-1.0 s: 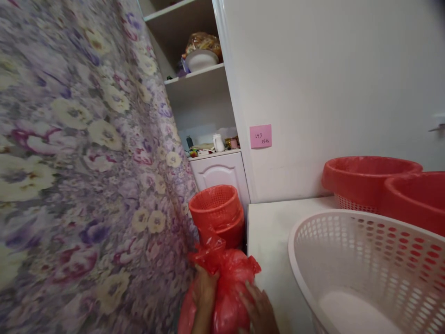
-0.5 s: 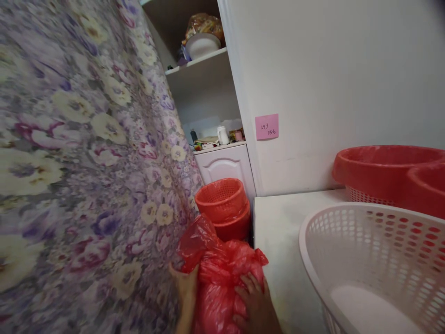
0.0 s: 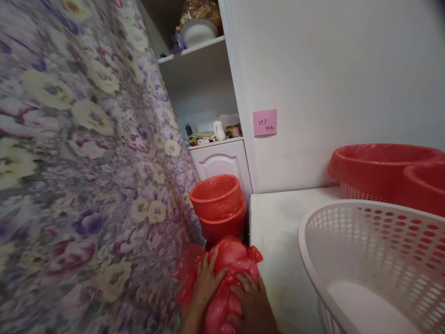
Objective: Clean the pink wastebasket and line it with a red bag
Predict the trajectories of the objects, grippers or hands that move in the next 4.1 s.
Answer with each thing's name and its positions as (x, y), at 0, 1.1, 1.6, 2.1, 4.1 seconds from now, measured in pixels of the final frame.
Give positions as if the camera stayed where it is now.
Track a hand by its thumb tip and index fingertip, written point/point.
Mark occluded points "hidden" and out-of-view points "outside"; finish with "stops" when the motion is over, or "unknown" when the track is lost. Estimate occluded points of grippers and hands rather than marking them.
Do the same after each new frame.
full red plastic bag: (224, 278) (223, 291) (220, 270) (221, 279) (218, 279)
right hand: (230, 316)/(229, 287) outside/(259, 315) unknown

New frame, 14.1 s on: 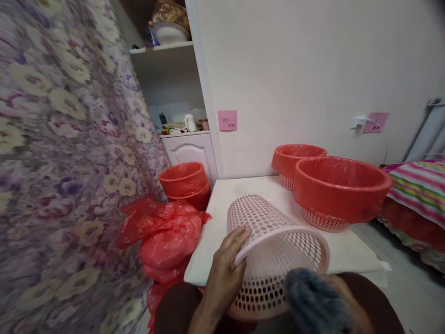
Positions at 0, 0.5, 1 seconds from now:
pink perforated wastebasket: (271, 250) (288, 257) (292, 264)
left hand: (237, 261)/(251, 232) (257, 285)/(273, 255) (241, 287)/(245, 255)

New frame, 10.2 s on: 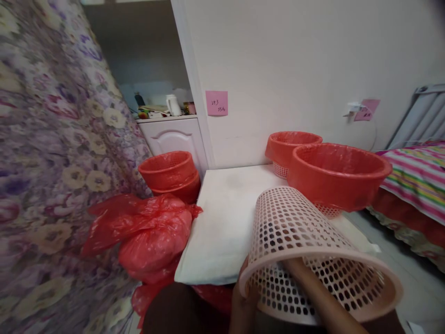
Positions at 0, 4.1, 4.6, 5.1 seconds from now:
left hand: (256, 280)/(256, 268) (255, 281)/(255, 272) (244, 277)/(240, 254) (263, 293)/(257, 277)

